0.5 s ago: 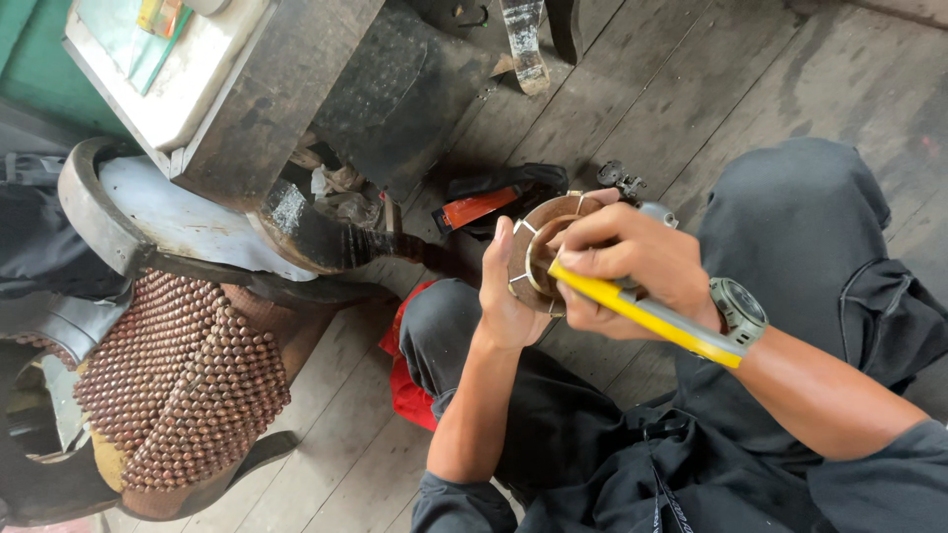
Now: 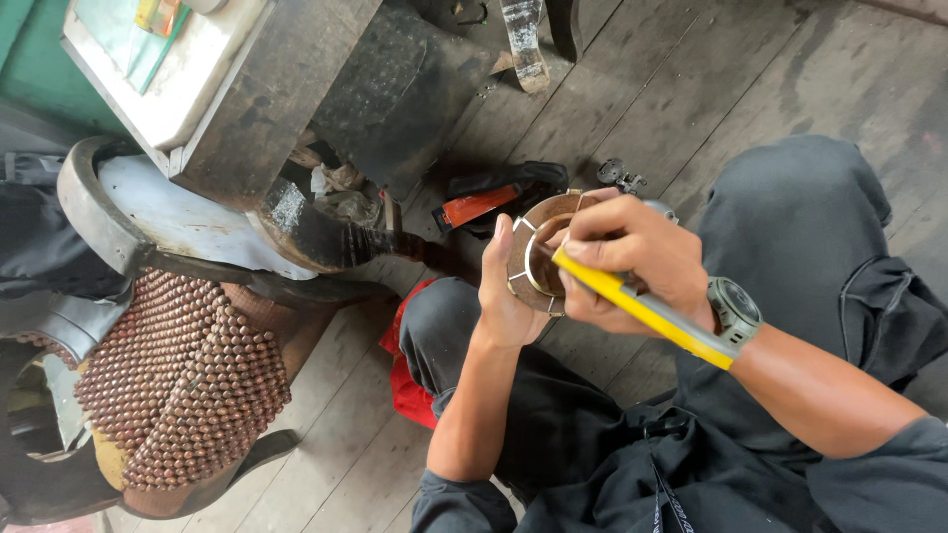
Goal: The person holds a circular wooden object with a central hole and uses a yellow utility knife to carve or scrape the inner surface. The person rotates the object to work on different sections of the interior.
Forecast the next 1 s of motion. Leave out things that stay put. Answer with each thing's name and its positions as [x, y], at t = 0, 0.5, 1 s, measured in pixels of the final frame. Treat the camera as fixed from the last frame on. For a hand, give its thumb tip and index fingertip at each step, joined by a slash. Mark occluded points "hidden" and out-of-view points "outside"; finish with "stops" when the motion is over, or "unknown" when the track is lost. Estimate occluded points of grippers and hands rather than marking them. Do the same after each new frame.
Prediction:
left hand: [495, 211]/[588, 199] [491, 211]/[584, 199] [500, 216]/[599, 215]

